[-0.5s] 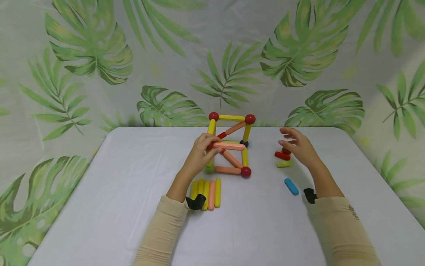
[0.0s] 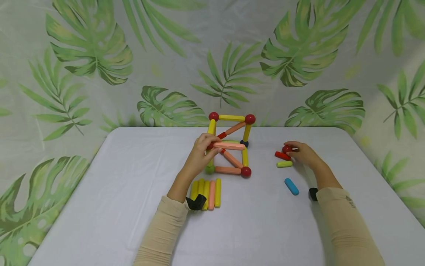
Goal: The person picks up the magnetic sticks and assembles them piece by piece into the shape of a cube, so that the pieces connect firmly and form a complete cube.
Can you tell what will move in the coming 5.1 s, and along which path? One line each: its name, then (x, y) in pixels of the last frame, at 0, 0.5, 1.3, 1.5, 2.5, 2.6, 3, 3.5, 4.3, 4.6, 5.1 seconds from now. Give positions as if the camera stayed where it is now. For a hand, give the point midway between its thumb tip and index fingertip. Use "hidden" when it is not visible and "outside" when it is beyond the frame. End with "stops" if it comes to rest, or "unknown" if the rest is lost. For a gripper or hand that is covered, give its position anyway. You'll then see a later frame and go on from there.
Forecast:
red magnetic ball: (287, 149) (279, 141) (251, 147) (252, 147) (250, 147) (250, 146) (251, 146) (250, 146) (250, 148) (254, 148) (254, 148)
long yellow magnetic stick: (218, 192) (218, 192) (218, 192) (218, 192) (218, 192) (218, 194) (230, 186) (249, 163) (247, 162) (250, 162) (251, 159)
right hand: (288, 148) (280, 139) (255, 146) (257, 152) (219, 186) (219, 187) (227, 177) (249, 156) (252, 149) (255, 150) (269, 151)

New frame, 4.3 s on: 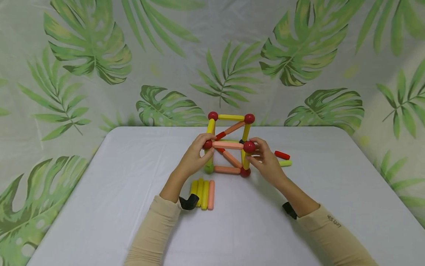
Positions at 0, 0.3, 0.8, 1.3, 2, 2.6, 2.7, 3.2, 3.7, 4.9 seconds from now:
long yellow magnetic stick: (194, 188) (194, 188) (194, 188) (193, 194) (204, 198) (203, 168) (203, 162) (215, 159) (226, 162) (226, 156)
short blue magnetic stick: (291, 186) (291, 186) (291, 186) (290, 184) (273, 179) (241, 172) (239, 171) (237, 166) (240, 167) (239, 163)
left hand: (218, 144) (221, 145) (207, 148) (198, 185) (210, 189) (207, 162) (206, 158) (216, 156) (224, 161) (218, 147)
right hand: (251, 149) (254, 150) (268, 151) (286, 178) (271, 180) (243, 173) (240, 173) (237, 168) (239, 168) (235, 162)

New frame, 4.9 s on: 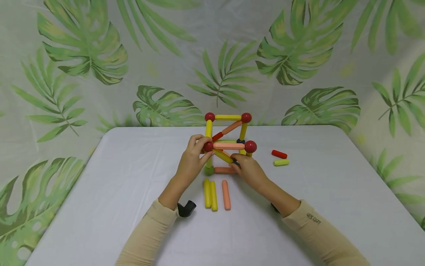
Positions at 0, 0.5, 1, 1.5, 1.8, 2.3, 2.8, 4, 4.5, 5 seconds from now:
long pink magnetic stick: (229, 146) (229, 146) (223, 140) (215, 135) (216, 135) (212, 133) (207, 128) (201, 127) stops
red magnetic ball: (250, 146) (251, 146) (244, 146) (231, 146) (232, 145) (233, 145) (218, 143) (202, 143) stops
long yellow magnetic stick: (248, 154) (246, 161) (241, 160) (230, 160) (231, 159) (231, 162) (219, 158) (202, 158) stops
long yellow magnetic stick: (223, 156) (223, 156) (219, 150) (212, 144) (213, 145) (208, 140) hidden hidden hidden hidden
short blue magnetic stick: (236, 163) (237, 165) (231, 161) (222, 159) (222, 159) (222, 156) (212, 151) hidden hidden hidden
long pink magnetic stick: (226, 195) (226, 195) (226, 195) (226, 195) (226, 195) (226, 195) (226, 195) (226, 195) (226, 194) (225, 178)
left hand: (216, 147) (212, 145) (208, 135) (202, 125) (206, 129) (238, 146) (227, 143) (206, 142) stops
right hand: (232, 162) (252, 148) (246, 147) (234, 148) (248, 139) (253, 123) (252, 130) (235, 171) (225, 192) (225, 178)

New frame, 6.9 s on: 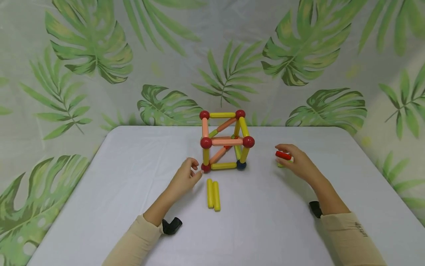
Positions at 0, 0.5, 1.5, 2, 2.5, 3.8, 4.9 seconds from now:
long yellow magnetic stick: (211, 193) (207, 196) (195, 162) (196, 163) (209, 163) (215, 165) (221, 157)
short light green magnetic stick: (281, 165) (283, 166) (248, 164) (234, 162) stops
left hand: (204, 167) (215, 188) (198, 155) (199, 158) (207, 160) (223, 163) (222, 156)
right hand: (277, 153) (282, 167) (248, 165) (234, 165) (232, 161) stops

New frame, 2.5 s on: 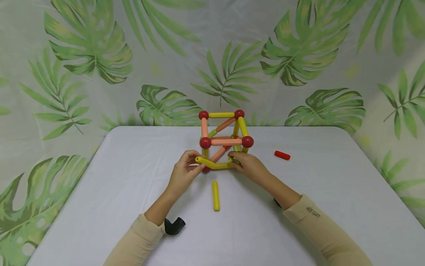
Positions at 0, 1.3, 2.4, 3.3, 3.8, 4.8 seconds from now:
long yellow magnetic stick: (208, 163) (214, 165) (221, 157) (219, 154) stops
left hand: (206, 160) (223, 163) (222, 155) (212, 145) stops

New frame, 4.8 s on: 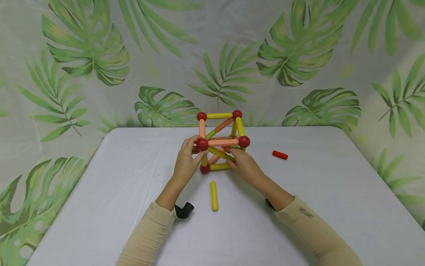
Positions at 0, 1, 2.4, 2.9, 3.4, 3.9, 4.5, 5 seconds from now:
magnetic stick cube frame: (222, 142) (226, 142) (233, 146) stops
long pink magnetic stick: (202, 129) (208, 128) (215, 131) (215, 131) (215, 131) (215, 131) hidden hidden
red magnetic ball: (203, 144) (206, 144) (213, 147) stops
long yellow magnetic stick: (205, 160) (208, 158) (213, 161) stops
long pink magnetic stick: (223, 143) (227, 144) (233, 148) stops
long yellow magnetic stick: (218, 153) (221, 153) (227, 157) stops
short light green magnetic stick: (231, 159) (236, 162) (242, 167) stops
long yellow magnetic stick: (214, 196) (214, 196) (208, 192) (197, 172) (193, 155) (208, 132) (228, 125) (221, 124)
short red magnetic stick: (280, 155) (280, 155) (278, 157) (275, 136) (249, 134) (247, 137) stops
left hand: (208, 144) (211, 144) (218, 184) (205, 163) (195, 148) (205, 126) (224, 118) (220, 116)
right hand: (228, 157) (247, 146) (276, 159) (273, 136) (248, 134) (247, 136) (245, 140) (245, 140)

